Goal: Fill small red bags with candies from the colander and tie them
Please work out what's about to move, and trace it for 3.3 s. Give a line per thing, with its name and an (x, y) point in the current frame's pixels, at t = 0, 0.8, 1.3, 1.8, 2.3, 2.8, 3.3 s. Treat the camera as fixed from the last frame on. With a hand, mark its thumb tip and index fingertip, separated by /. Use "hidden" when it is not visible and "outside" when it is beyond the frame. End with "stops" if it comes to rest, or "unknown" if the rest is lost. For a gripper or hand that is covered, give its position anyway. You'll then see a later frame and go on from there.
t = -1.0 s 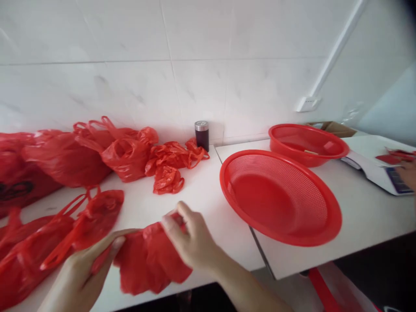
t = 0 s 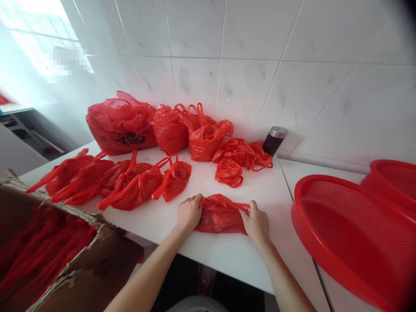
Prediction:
small red candy bag: (220, 216) (238, 218) (214, 215) (53, 222) (95, 285) (115, 264) hidden
left hand: (202, 199)/(203, 202) (225, 217)/(225, 211) (214, 215)/(208, 197) (21, 200)/(66, 182) (96, 259)/(97, 260) (110, 274)/(112, 268) unknown
right hand: (243, 209)/(248, 212) (248, 214)/(260, 214) unknown

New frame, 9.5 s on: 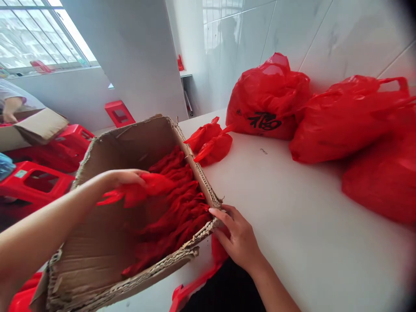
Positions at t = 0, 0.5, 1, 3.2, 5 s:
right hand: (218, 227)/(211, 210) (219, 228)/(210, 210) (217, 228)/(211, 209) (217, 228)/(209, 210) (291, 271)/(281, 232)

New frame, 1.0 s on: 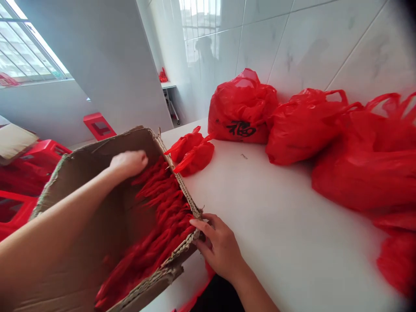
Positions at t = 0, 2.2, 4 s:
right hand: (199, 241)/(191, 221) (199, 241)/(190, 223) (264, 276)/(255, 237)

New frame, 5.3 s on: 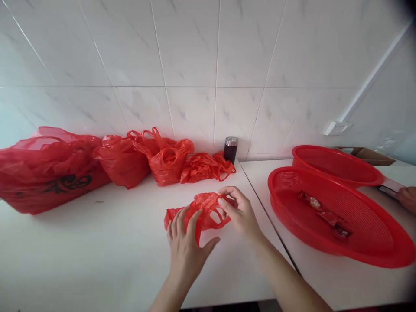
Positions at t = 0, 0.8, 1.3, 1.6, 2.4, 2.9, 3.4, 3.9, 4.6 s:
small red candy bag: (198, 214) (200, 223) (192, 235) (200, 232) (227, 275) (232, 305) (231, 300) (228, 269) (216, 255)
red plastic colander: (338, 217) (338, 217) (338, 217) (338, 217) (325, 209) (281, 205) (272, 201) stops
handful of wrapped candies: (315, 205) (315, 205) (315, 205) (315, 205) (315, 205) (315, 205) (254, 209) (255, 186) (221, 243)
handful of wrapped candies: (340, 228) (340, 228) (340, 228) (340, 228) (340, 228) (340, 228) (340, 228) (340, 228) (270, 222)
left hand: (209, 234)/(201, 216) (205, 234)/(196, 218) (159, 224)/(161, 224) (138, 233)/(132, 225) (185, 252)/(186, 250) (192, 286)/(206, 257) (197, 281)/(204, 254) (193, 245)/(187, 224) (191, 246)/(183, 220)
right hand: (221, 199)/(220, 196) (204, 205)/(202, 201) (200, 238)/(192, 232) (220, 242)/(209, 226) (295, 226)/(293, 212) (263, 200)/(264, 188) (258, 233)/(241, 210) (251, 189)/(249, 189) (259, 217)/(257, 203)

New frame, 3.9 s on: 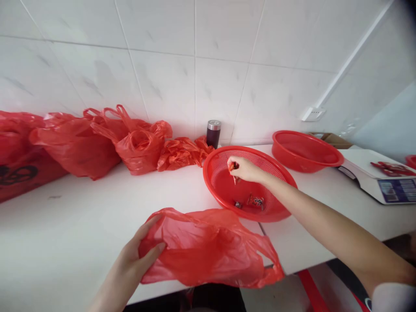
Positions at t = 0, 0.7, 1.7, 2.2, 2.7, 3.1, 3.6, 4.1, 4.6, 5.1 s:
small red candy bag: (207, 250) (194, 237) (194, 236) (172, 243) (145, 255) (137, 227) (139, 237) (150, 217) (155, 225) (165, 220)
handful of wrapped candies: (234, 171) (197, 229) (197, 229) (197, 229) hidden hidden hidden hidden hidden hidden
handful of wrapped candies: (252, 203) (248, 204) (229, 188) (192, 239) hidden hidden hidden hidden hidden hidden
left hand: (165, 236)/(161, 214) (163, 237)/(156, 210) (143, 233)/(148, 237) (121, 229)/(130, 214) unknown
right hand: (231, 173)/(228, 173) (237, 200)/(237, 186) (219, 186)/(219, 182) (198, 243)/(197, 231) (211, 181)/(206, 176) (159, 151)/(160, 143) (143, 172)/(140, 169) (145, 175)/(138, 173) (170, 191)/(172, 194) (174, 203)/(177, 189)

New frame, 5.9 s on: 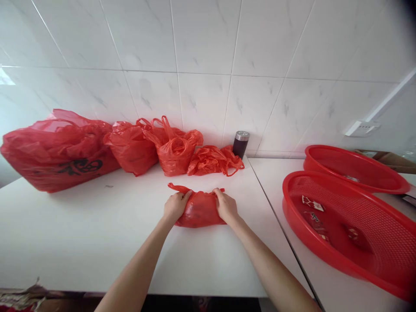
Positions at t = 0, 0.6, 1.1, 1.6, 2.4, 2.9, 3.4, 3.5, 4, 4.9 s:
small red candy bag: (200, 211) (201, 214) (190, 222) (185, 237) (188, 230) (138, 234) (61, 240) stops
empty red plastic bag: (232, 160) (232, 160) (232, 160) (232, 160) (232, 160) (237, 163) (236, 162) (236, 161) (226, 192) (195, 227)
left hand: (190, 191)/(187, 202) (185, 199)/(183, 204) (174, 200)/(172, 209) (172, 200)/(168, 218) (167, 201)/(167, 186) unknown
right hand: (219, 199)/(212, 196) (219, 205)/(212, 202) (212, 211)/(210, 208) (203, 230)/(203, 228) (232, 189)/(230, 186) (237, 174)/(234, 172) (237, 170)/(239, 169) (236, 169)/(236, 168) (226, 199)/(222, 196) (226, 208)/(226, 202)

